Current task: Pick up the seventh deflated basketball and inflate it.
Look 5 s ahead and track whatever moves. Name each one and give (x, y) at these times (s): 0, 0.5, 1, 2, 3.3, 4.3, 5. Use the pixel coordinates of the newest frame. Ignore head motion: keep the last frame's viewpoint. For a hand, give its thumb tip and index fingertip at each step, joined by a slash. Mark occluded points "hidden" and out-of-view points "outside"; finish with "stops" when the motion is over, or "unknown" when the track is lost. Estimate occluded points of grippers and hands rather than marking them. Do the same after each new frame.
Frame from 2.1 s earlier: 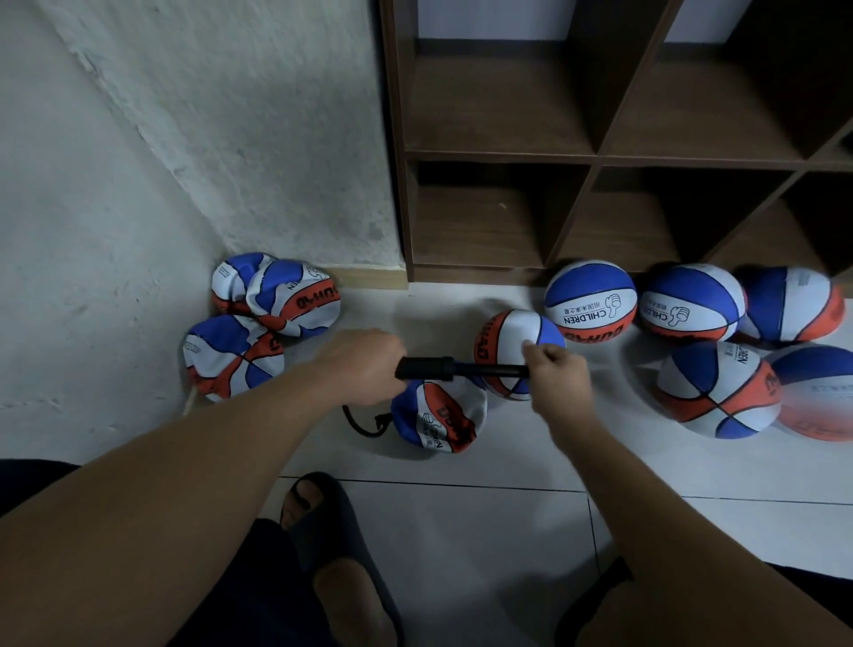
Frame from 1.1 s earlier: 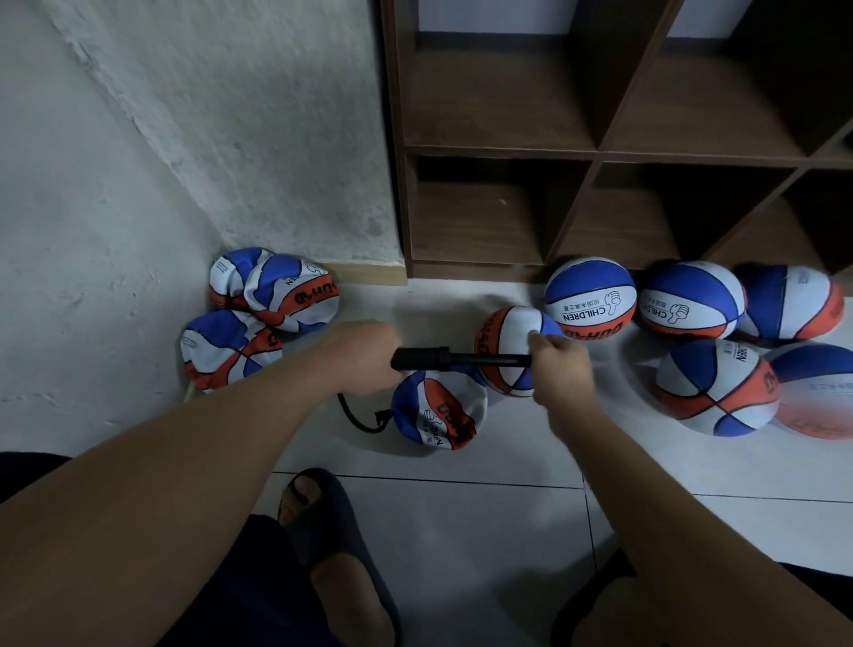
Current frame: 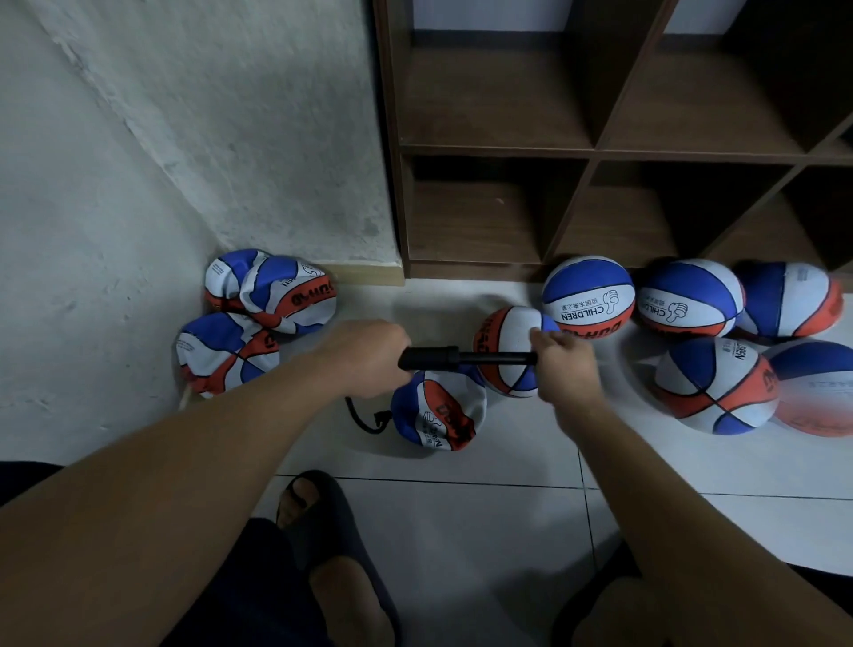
black hand pump: (439, 358) (437, 377) (439, 373) (441, 376) (445, 364) (446, 366) (438, 365)
left hand: (409, 369)/(391, 377) (402, 384)/(399, 385) (403, 381)/(394, 384) (401, 387)/(394, 384) (407, 371)/(398, 374) (411, 375)/(401, 379) (398, 378)/(384, 381)
right hand: (537, 331)/(530, 351) (499, 355)/(489, 382) (512, 352)/(511, 380) (519, 360)/(516, 385) (521, 345)/(516, 373) (526, 339)/(518, 369) (549, 338)/(540, 364)

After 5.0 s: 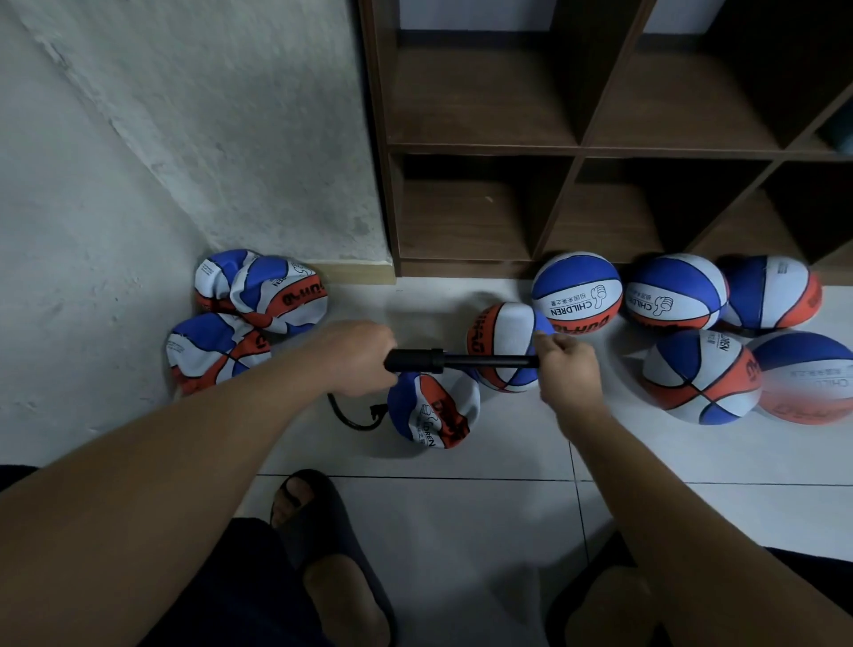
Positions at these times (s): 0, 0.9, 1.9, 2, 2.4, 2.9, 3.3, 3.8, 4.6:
black hand pump: (429, 360) (437, 359) (439, 356) (433, 346) (435, 371) (431, 370) (435, 369) (431, 370) (428, 378)
left hand: (390, 374)/(375, 377) (404, 377)/(390, 380) (404, 372)/(392, 378) (398, 363)/(382, 370) (402, 382)/(398, 384) (396, 385)/(386, 388) (397, 377)/(393, 382) (406, 382)/(400, 386) (406, 390)/(400, 389)
right hand: (537, 332)/(529, 357) (498, 327)/(505, 357) (512, 322)/(514, 352) (543, 314)/(542, 341) (497, 338)/(495, 368) (506, 339)/(508, 369) (507, 338)/(507, 369) (476, 337)/(478, 366) (475, 345)/(474, 378)

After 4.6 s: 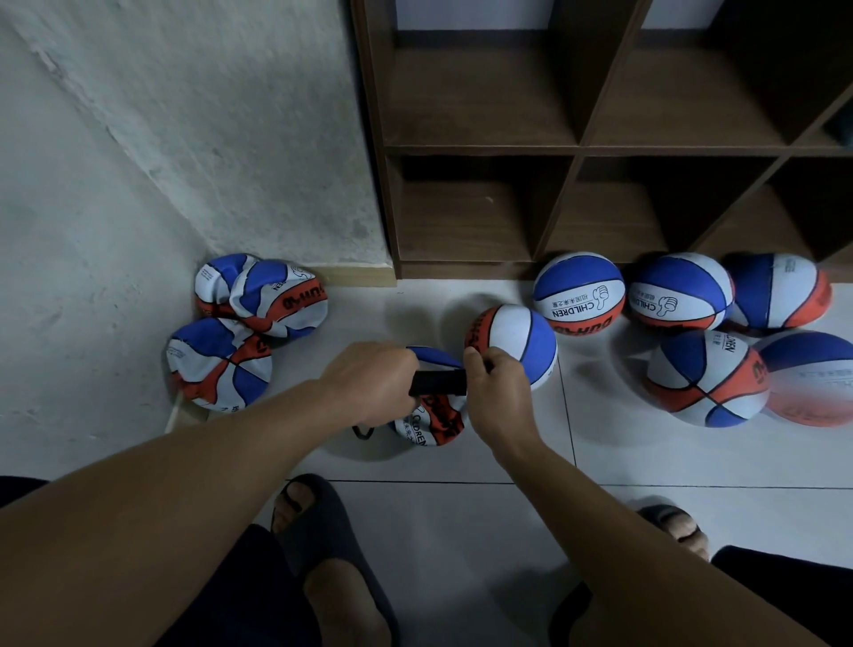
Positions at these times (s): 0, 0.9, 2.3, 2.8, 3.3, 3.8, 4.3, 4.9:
left hand: (404, 395)/(398, 394) (400, 385)/(394, 389) (406, 383)/(399, 387) (397, 383)/(393, 387) (401, 391)/(392, 394) (397, 378)/(390, 382) (395, 388)/(391, 388) (402, 379)/(394, 384)
right hand: (473, 349)/(473, 382) (473, 348)/(470, 380) (469, 334)/(476, 365) (492, 342)/(495, 371) (468, 346)/(469, 376) (499, 335)/(497, 368) (468, 346)/(465, 376) (480, 336)/(475, 369)

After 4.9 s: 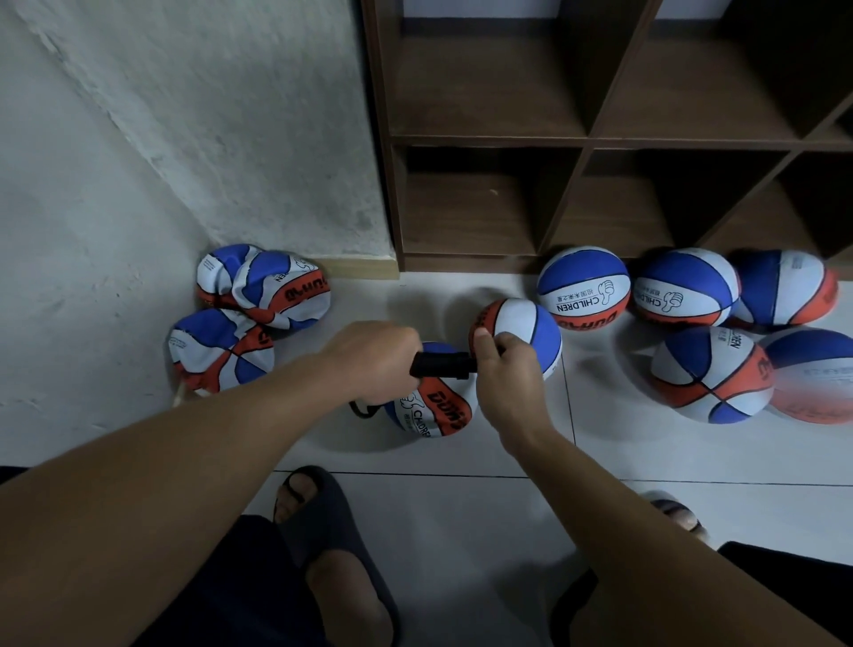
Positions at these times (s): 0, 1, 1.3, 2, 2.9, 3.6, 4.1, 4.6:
left hand: (407, 371)/(399, 377) (400, 378)/(394, 381) (406, 385)/(400, 387) (405, 377)/(401, 376) (390, 375)/(380, 377) (391, 369)/(381, 373) (404, 369)/(396, 376) (391, 370)/(379, 378)
right hand: (486, 329)/(480, 363) (486, 342)/(484, 375) (479, 338)/(478, 371) (499, 329)/(499, 361) (513, 332)/(512, 363) (507, 332)/(510, 361) (485, 331)/(480, 360) (489, 342)/(489, 368)

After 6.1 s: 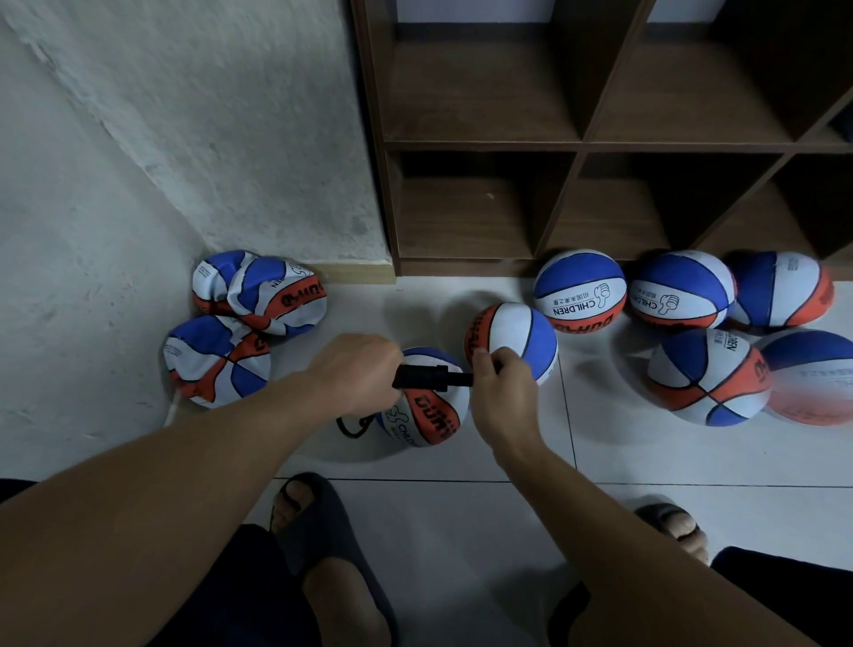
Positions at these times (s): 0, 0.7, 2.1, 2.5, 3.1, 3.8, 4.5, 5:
left hand: (388, 379)/(379, 387) (376, 374)/(362, 381) (394, 390)/(389, 395) (398, 397)/(393, 400) (388, 374)/(382, 380) (397, 381)/(389, 386) (396, 384)/(388, 388) (384, 371)/(374, 378)
right hand: (486, 352)/(479, 379) (525, 328)/(520, 352) (482, 354)/(482, 382) (470, 361)/(472, 388) (518, 340)/(515, 363) (481, 344)/(480, 370) (466, 346)/(463, 372) (515, 336)/(517, 359)

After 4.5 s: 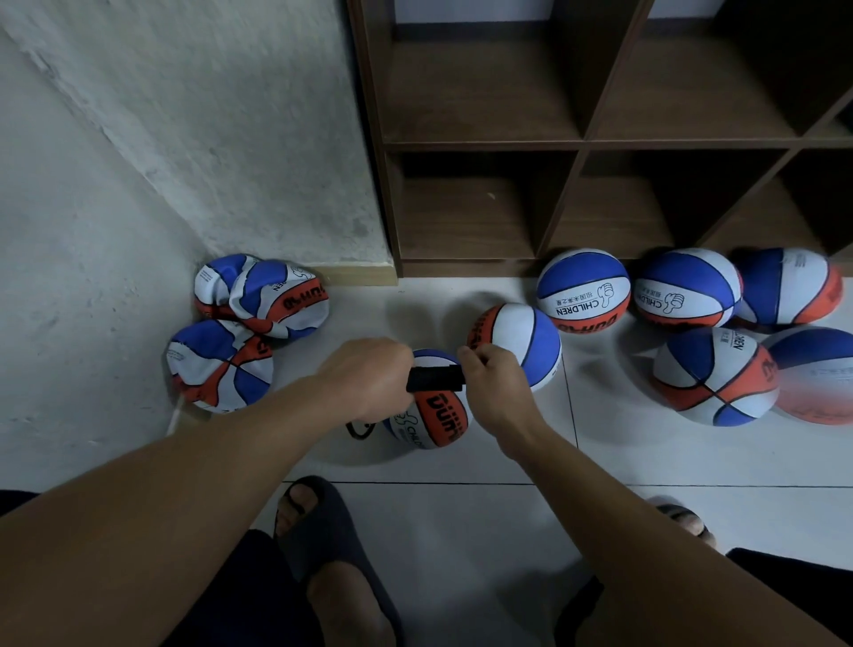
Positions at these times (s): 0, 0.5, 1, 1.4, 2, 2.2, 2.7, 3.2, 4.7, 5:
black hand pump: (425, 379) (427, 365) (428, 382) (430, 371) (430, 372) (429, 371) (424, 357) (429, 371) (432, 365) (436, 368)
left hand: (398, 387)/(391, 392) (386, 375)/(376, 382) (399, 393)/(395, 395) (403, 381)/(392, 388) (408, 382)/(398, 388) (407, 381)/(398, 386) (387, 372)/(369, 381) (407, 382)/(399, 388) (395, 378)/(386, 385) (392, 381)/(383, 389)
right hand: (469, 348)/(466, 374) (518, 337)/(520, 360) (474, 350)/(474, 380) (473, 336)/(475, 368) (481, 333)/(477, 362) (472, 329)/(474, 364) (540, 320)/(533, 344) (474, 330)/(473, 359) (506, 338)/(507, 362) (528, 338)/(524, 354)

